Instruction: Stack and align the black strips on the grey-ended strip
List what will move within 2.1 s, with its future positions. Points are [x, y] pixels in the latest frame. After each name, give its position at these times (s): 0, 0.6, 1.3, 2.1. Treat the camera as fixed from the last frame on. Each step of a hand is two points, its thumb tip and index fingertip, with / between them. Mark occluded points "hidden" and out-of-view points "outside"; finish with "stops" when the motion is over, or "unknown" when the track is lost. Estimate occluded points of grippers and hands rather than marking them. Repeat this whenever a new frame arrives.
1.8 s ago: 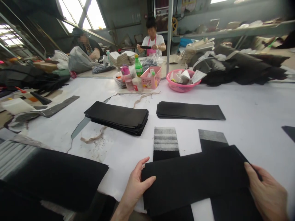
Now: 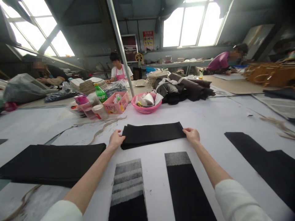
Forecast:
left hand: [125, 136]/[123, 131] [128, 155]/[131, 147] outside outside
right hand: [184, 125]/[185, 129] [185, 135]/[185, 136] [136, 202]/[136, 192] [134, 201]/[128, 201]

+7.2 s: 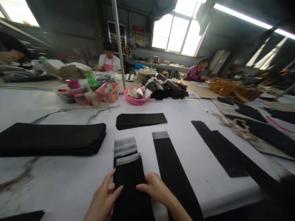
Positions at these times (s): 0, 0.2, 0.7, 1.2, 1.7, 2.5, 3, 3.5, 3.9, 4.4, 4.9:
long grey-ended black strips: [132, 193] [132, 202] [134, 203] [135, 203] [133, 199] [133, 210] outside [132, 210] [133, 206] [134, 215] [135, 217]
left hand: [121, 183]/[114, 171] [122, 193]/[118, 177] [120, 194]/[122, 182] [120, 195]/[125, 188] [119, 195]/[125, 187] [120, 198]/[123, 187] [119, 198]/[123, 190] [116, 204]/[124, 195] [116, 204]/[124, 195] [122, 203]/[128, 196] [124, 204]/[129, 200]
right hand: [137, 186]/[139, 190] [142, 193]/[147, 198] [168, 158]/[167, 151] [167, 159]/[168, 161] [168, 159]/[170, 162] outside outside unknown

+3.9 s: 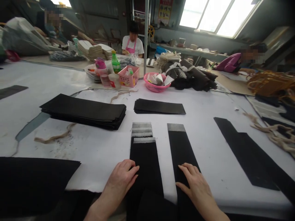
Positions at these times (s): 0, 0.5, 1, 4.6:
long grey-ended black strips: [147, 179] [148, 186] [148, 188] [140, 189]
left hand: [133, 173]/[140, 169] [139, 174]/[144, 170] [140, 175]/[144, 173] [137, 186]/[140, 172]
right hand: [182, 179]/[179, 167] [188, 197]/[181, 180] [195, 207]/[180, 189] [158, 183]/[155, 191]

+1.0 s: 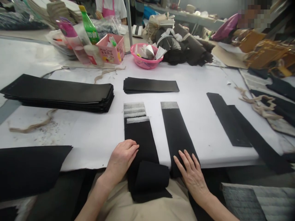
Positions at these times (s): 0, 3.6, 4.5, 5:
long grey-ended black strips: [145, 158] [135, 159] [140, 158] [141, 161]
left hand: [137, 149]/[140, 148] [132, 158]/[135, 146] [130, 158]/[132, 144] [130, 160]/[130, 147]
right hand: [187, 167]/[174, 156] [152, 152]/[150, 159] [150, 129]/[152, 132] [150, 130]/[152, 131]

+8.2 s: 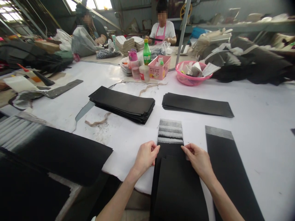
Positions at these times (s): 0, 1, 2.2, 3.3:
long grey-ended black strips: [174, 179] [175, 175] [173, 173] [173, 168]

